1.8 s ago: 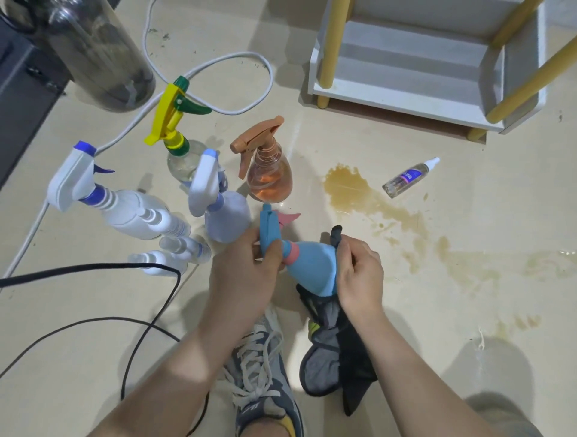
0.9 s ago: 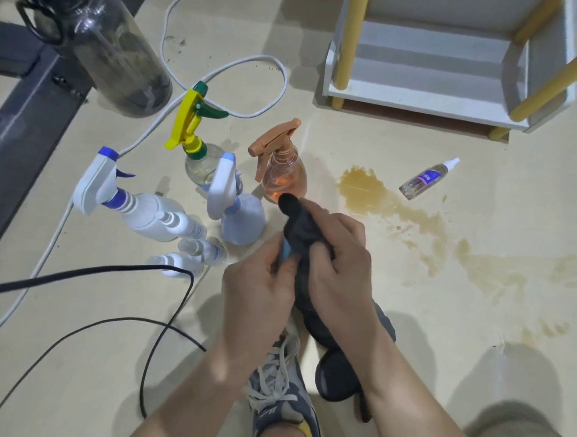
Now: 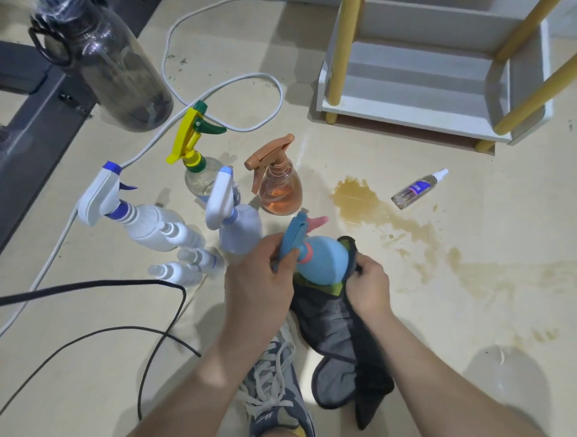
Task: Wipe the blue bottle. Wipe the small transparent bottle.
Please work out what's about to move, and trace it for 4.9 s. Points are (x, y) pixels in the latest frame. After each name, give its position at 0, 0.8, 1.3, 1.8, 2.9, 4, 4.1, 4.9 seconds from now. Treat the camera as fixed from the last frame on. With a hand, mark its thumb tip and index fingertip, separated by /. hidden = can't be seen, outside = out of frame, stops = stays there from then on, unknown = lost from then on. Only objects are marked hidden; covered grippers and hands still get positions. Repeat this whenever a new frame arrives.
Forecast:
blue spray bottle with pink trigger: (316, 256) (211, 281) (233, 277) stops
gray and green cloth: (341, 335) (342, 382) (355, 347) (420, 294) (391, 328) (368, 319) (366, 324) (388, 307)
small transparent bottle with purple label: (418, 189) (418, 189) (418, 189) (418, 189) (393, 235) (323, 267) (322, 278) (332, 281)
left hand: (292, 247)/(294, 237) (159, 295)/(159, 279) (209, 295)/(200, 268) (401, 199)/(408, 203) (411, 251)/(403, 268) (333, 268)/(340, 272) (320, 278)/(323, 274) (327, 293)/(332, 290)
right hand: (354, 267)/(340, 262) (342, 292)/(318, 281) (415, 279)/(409, 265) (537, 249)/(541, 235) (404, 234)/(398, 216) (340, 268)/(333, 246) (337, 274)/(330, 256) (345, 292)/(336, 265)

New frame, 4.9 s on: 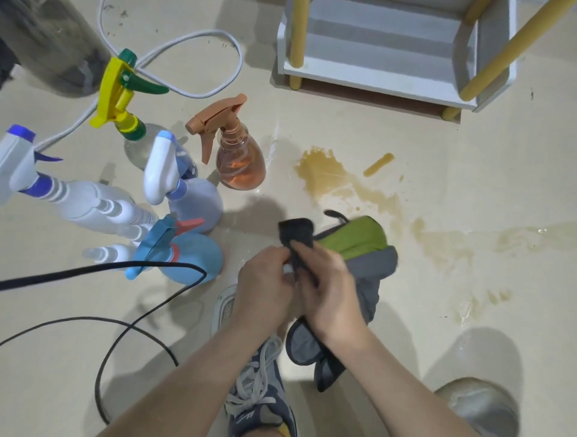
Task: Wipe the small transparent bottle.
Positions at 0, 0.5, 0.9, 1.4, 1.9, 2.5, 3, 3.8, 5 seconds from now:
gray and green cloth: (352, 279) (377, 274) (375, 278) (356, 298) (391, 427) hidden hidden hidden hidden
small transparent bottle with purple label: (297, 257) (304, 259) (300, 269) (306, 254) (358, 242) hidden hidden hidden hidden
left hand: (289, 269)/(295, 266) (286, 263)/(287, 272) (288, 260)/(293, 289) (299, 244)/(291, 273) (397, 272)/(348, 268) unknown
right hand: (308, 267)/(298, 240) (339, 264)/(331, 239) (325, 272)/(311, 253) (310, 268)/(312, 233) (342, 312)/(390, 285) unknown

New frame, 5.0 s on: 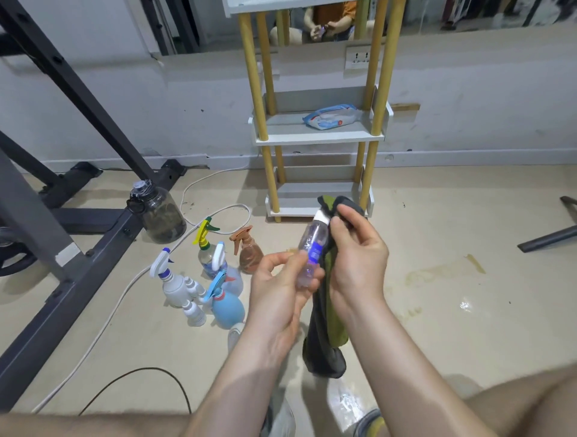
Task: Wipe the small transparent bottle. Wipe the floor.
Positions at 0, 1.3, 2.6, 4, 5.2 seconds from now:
gray and green cloth: (326, 306) (312, 344) (259, 286) (256, 298) (314, 191)
small transparent bottle with purple label: (314, 248) (273, 229) (223, 232) (204, 325) (204, 315)
left hand: (309, 254)/(300, 256) (281, 216)/(283, 227) (223, 245)/(192, 245) (207, 324)/(207, 331) (252, 124)/(249, 132)
right hand: (333, 221)/(335, 208) (299, 263)/(293, 237) (259, 220)/(233, 207) (269, 275)/(258, 261) (368, 128)/(356, 97)

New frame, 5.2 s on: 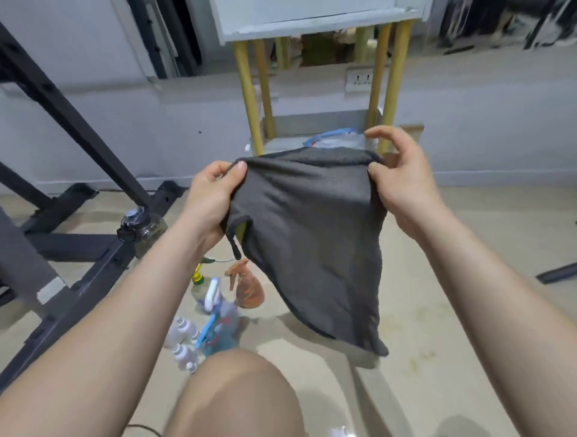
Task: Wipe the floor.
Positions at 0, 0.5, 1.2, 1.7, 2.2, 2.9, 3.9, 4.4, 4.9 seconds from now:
gray and green cloth: (316, 239) (302, 308) (309, 308) (418, 303) (413, 333) (399, 359) (337, 223) (282, 27) outside
left hand: (245, 164)/(242, 173) (270, 273)/(276, 266) (297, 302)/(287, 293) (409, 308)/(404, 304) (401, 316)/(403, 302) (395, 349)/(379, 318) (282, 131)/(292, 149) outside outside
right hand: (376, 169)/(362, 135) (341, 296)/(328, 289) (308, 306)/(303, 300) (422, 291)/(419, 282) (414, 335)/(413, 320) (412, 358)/(413, 329) (368, 168)/(380, 174) outside outside

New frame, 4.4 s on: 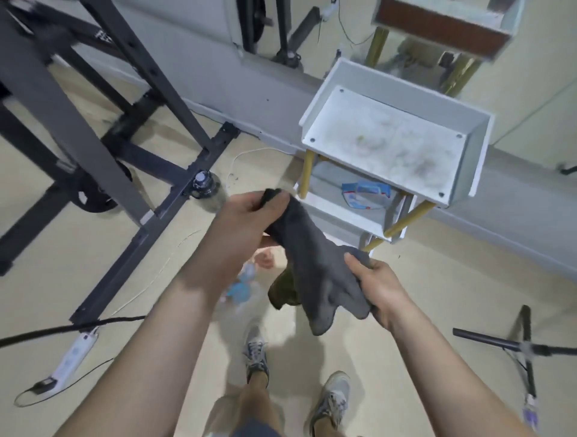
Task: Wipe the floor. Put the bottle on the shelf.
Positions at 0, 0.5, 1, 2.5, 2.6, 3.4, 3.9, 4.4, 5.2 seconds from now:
blue spray bottle with pink trigger: (238, 290) (238, 290) (238, 290) (238, 290) (238, 290) (238, 290) (238, 290) (239, 291) (243, 243)
gray and green cloth: (314, 266) (242, 185) (235, 129) (307, 164) (309, 165) (309, 179) stops
small transparent bottle with purple label: (225, 297) (225, 297) (225, 297) (225, 297) (225, 297) (225, 297) (225, 297) (220, 290) (207, 270)
small white spray bottle: (219, 285) (219, 285) (219, 285) (219, 285) (219, 285) (219, 285) (219, 285) (219, 285) (204, 258)
left hand: (285, 197)/(294, 212) (180, 122)/(184, 106) (170, 120)/(166, 127) unknown
right hand: (342, 254)/(337, 262) (292, 183)/(297, 173) (267, 74)/(272, 80) (319, 135)/(315, 145) (316, 136)/(312, 145) (218, 161)/(210, 165) (233, 290)/(224, 279) (237, 293)/(233, 286) (235, 239)/(230, 230)

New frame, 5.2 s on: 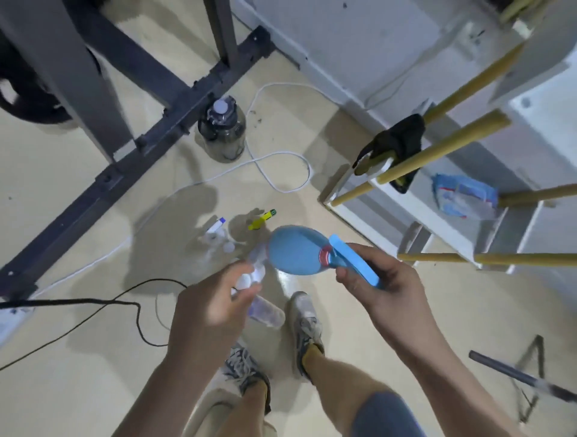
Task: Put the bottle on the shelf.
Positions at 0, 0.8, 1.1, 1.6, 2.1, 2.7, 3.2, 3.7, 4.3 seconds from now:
blue spray bottle with pink trigger: (311, 251) outside outside stops
small transparent bottle with purple label: (261, 309) outside outside outside stops
orange spray bottle: (288, 240) (288, 240) (288, 240) (288, 240) (288, 240) (288, 240) (284, 249) (273, 244) (486, 214)
lavender spray bottle with white head: (260, 253) (260, 253) (260, 253) (260, 253) (260, 253) (260, 253) (260, 253) (259, 251) (386, 233)
small white spray bottle: (251, 276) outside outside outside outside stops
left hand: (257, 283)/(259, 271) outside outside outside (327, 224)/(324, 192) (266, 272)/(247, 248) (251, 265)/(244, 255) (257, 262)/(256, 249) (460, 278)/(444, 216)
right hand: (337, 271)/(331, 252) outside outside outside (486, 257)/(497, 262) (297, 253)/(283, 230) (285, 249)/(287, 254) (256, 247)/(261, 252) (549, 198)/(524, 212)

